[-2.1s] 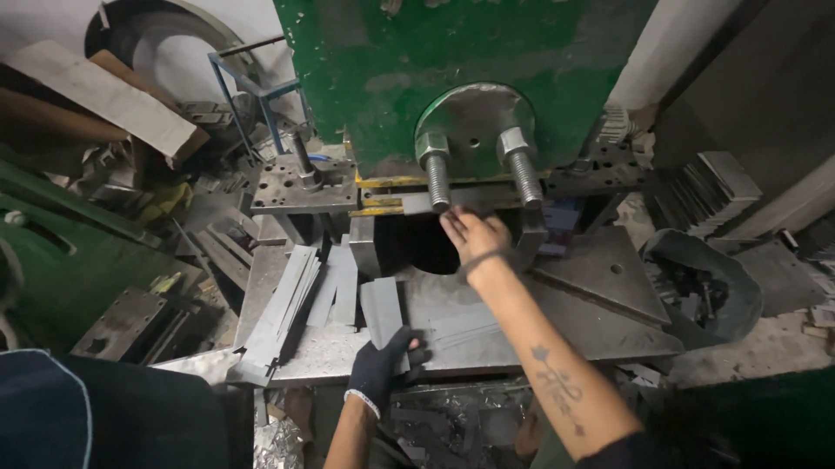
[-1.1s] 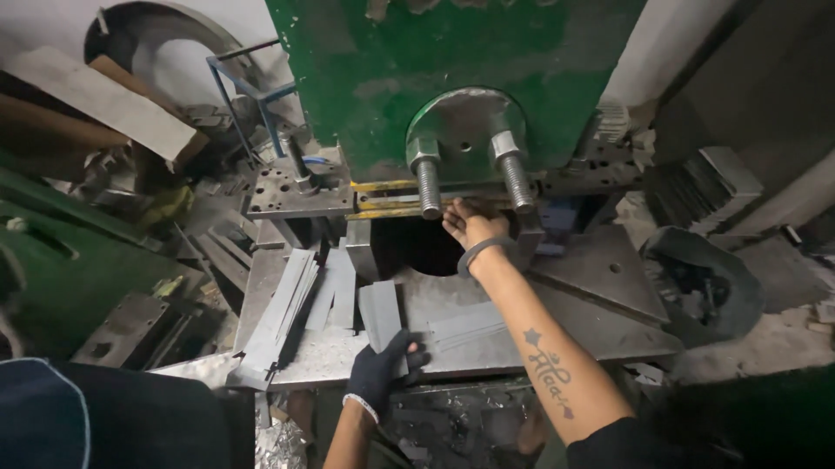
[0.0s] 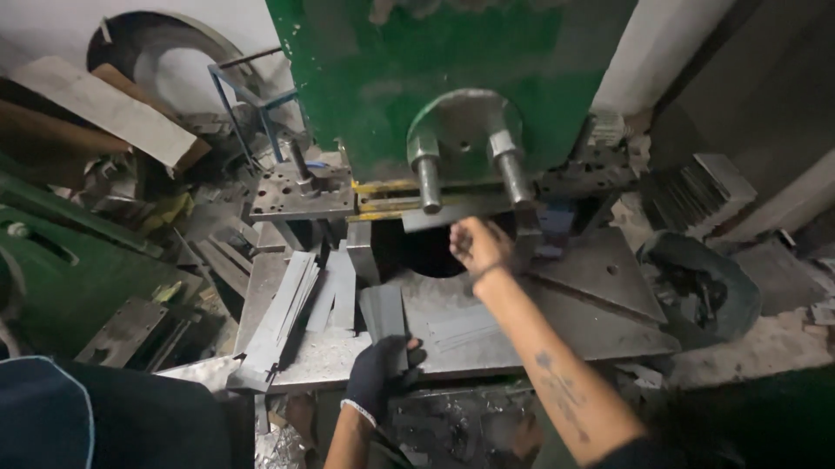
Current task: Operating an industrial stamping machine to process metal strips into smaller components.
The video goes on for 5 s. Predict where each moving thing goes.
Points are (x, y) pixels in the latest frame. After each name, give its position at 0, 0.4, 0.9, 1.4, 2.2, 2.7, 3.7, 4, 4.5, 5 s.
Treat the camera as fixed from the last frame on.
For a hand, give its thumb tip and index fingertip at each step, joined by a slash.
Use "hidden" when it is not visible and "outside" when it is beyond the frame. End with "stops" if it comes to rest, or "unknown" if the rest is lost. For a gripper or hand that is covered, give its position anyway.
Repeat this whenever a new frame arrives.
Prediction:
grey metal strip: (455, 212) (474, 314) (470, 317) (470, 317) (470, 317) (470, 317) hidden hidden hidden hidden
grey metal strip: hidden hidden (429, 299) (443, 200) (443, 200) (450, 236) (467, 317) stops
grey metal strip: hidden hidden hidden hidden (403, 328) (410, 332) (425, 313) (452, 206) (450, 201) (447, 200)
left hand: (411, 379)/(410, 343) (406, 341)/(408, 342) (405, 343)/(408, 348) (406, 343)/(409, 346) (394, 336)/(405, 340) (405, 340)/(406, 346) (394, 339)/(403, 351) (394, 334)/(407, 339) (396, 336)/(408, 339) (376, 331)/(405, 340)
right hand: (467, 222)/(464, 224) (478, 322)/(478, 324) (436, 303)/(439, 298) (450, 209)/(454, 206) (455, 202)/(459, 204) (458, 198)/(455, 200) (434, 317)/(436, 305) (461, 222)/(465, 217) (459, 204)/(464, 205) (458, 203)/(465, 205)

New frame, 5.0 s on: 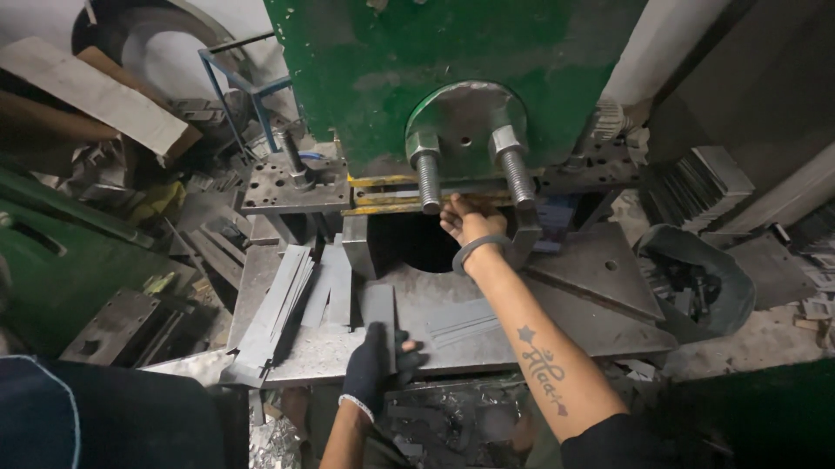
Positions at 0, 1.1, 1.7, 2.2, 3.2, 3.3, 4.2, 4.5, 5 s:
grey metal strip: (447, 193) (478, 313) (466, 316) (466, 316) (466, 316) (466, 316) hidden hidden hidden
grey metal strip: hidden (417, 333) (453, 243) (452, 196) hidden hidden (471, 313) stops
grey metal strip: hidden hidden hidden hidden hidden hidden (410, 334) (441, 267) (448, 195)
left hand: (373, 325)/(402, 333) (404, 338)/(402, 343) (376, 326)/(397, 335) (382, 326)/(399, 338) (394, 333)/(404, 337) (395, 333)/(402, 336) (405, 341)/(404, 344) (388, 330)/(402, 336) (393, 332)/(403, 336)
right hand: (458, 197)/(465, 199) (487, 319)/(487, 322) (472, 246)/(471, 248) (458, 199)/(462, 200) (463, 200)/(466, 200) (468, 199)/(463, 197) (419, 333)/(419, 329) (451, 278)/(452, 275) (462, 203)/(475, 200)

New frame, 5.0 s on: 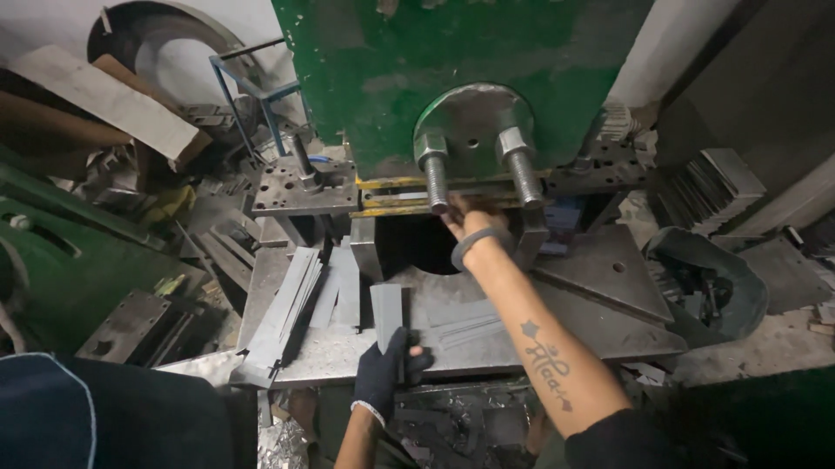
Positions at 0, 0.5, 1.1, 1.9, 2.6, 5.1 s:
bunch of grey metal strips: (388, 318) (384, 322) (386, 321) (390, 320) (388, 322) (367, 329)
grey metal strip: (454, 197) (443, 203) (443, 200) (451, 194) (447, 197) (458, 310)
left hand: (399, 334)/(409, 337) (396, 337)/(408, 342) (399, 337)/(411, 341) (403, 333)/(416, 340) (389, 337)/(409, 337) (369, 346)/(383, 355)
right hand: (468, 205)/(481, 201) (462, 203)/(471, 204) (461, 203)/(462, 201) stops

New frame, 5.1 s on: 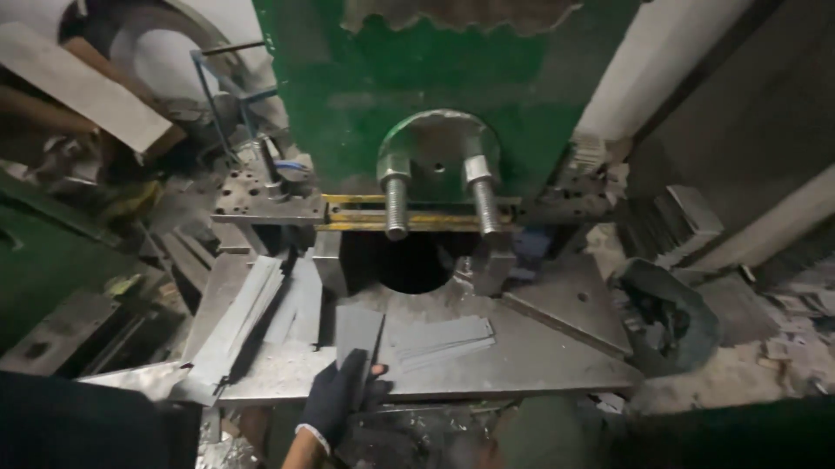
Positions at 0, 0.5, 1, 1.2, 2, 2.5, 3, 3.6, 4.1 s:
bunch of grey metal strips: (357, 339) (376, 333) (397, 316) (404, 313) (376, 311) stops
grey metal strip: hidden hidden hidden hidden (443, 207) (440, 207) (450, 208) (459, 271) (466, 325)
left hand: (358, 357)/(371, 367) (374, 342)/(383, 346) (396, 338)/(403, 343) (408, 334)/(398, 333) (398, 327)/(398, 326) (391, 329)/(395, 332) (391, 331)/(388, 331) (379, 335)/(387, 331) (402, 339)/(394, 339)

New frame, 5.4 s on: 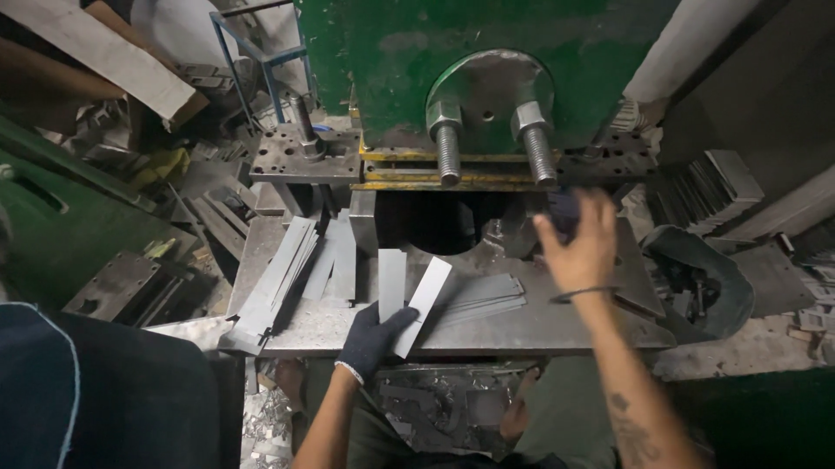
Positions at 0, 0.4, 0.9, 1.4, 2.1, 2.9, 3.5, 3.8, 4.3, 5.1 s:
grey metal strip: (423, 305) (421, 306) (421, 304) (423, 302) (405, 308) (391, 310) (405, 308) (446, 204) (454, 170) (463, 169)
left hand: (418, 313)/(409, 313) (416, 309)/(408, 309) (414, 308)/(406, 307) (416, 308)/(405, 309) (413, 307)/(405, 306) (413, 306)/(406, 305) (411, 305)/(407, 306) (390, 290)/(400, 298) (386, 298)/(405, 305) (379, 296)/(399, 306)
right hand: (538, 222)/(574, 195) (550, 208)/(581, 169) (553, 204)/(575, 164) (551, 204)/(575, 165) (551, 204)/(576, 166) (456, 292)/(456, 287) (440, 296)/(445, 291) (468, 215)/(476, 217) (467, 181)/(470, 181) (474, 181)/(479, 181)

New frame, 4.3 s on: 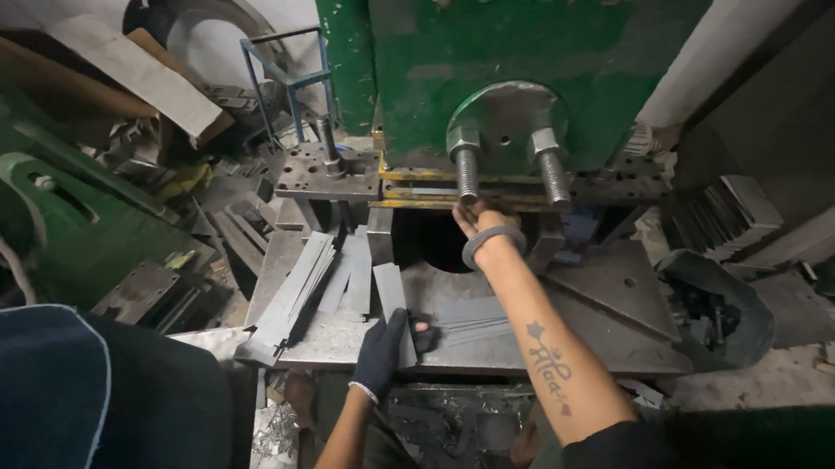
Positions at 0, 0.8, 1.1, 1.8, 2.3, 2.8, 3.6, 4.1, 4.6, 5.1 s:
grey metal strip: (467, 191) (476, 192) (479, 221) (485, 291) (485, 309) (485, 309) (485, 309) (485, 309) hidden hidden
grey metal strip: hidden hidden hidden hidden (435, 310) (468, 191) (470, 194) (471, 238) (473, 284) (481, 302)
left hand: (397, 314)/(415, 322) (390, 312)/(409, 323) (389, 313)/(396, 317) (411, 304)/(398, 303) (409, 319)/(408, 321) (389, 308)/(405, 316) (390, 312)/(409, 322) (391, 311)/(410, 322) (378, 314)/(402, 313) (404, 322)/(406, 331)
right hand: (479, 201)/(482, 201) (486, 201)/(490, 201) (485, 203)/(491, 200) (492, 297)/(497, 297) (445, 307)/(446, 302) (472, 196)/(479, 195) (479, 206)/(483, 204) (479, 206)/(483, 203) (482, 290)/(479, 287) (426, 327)/(424, 325)

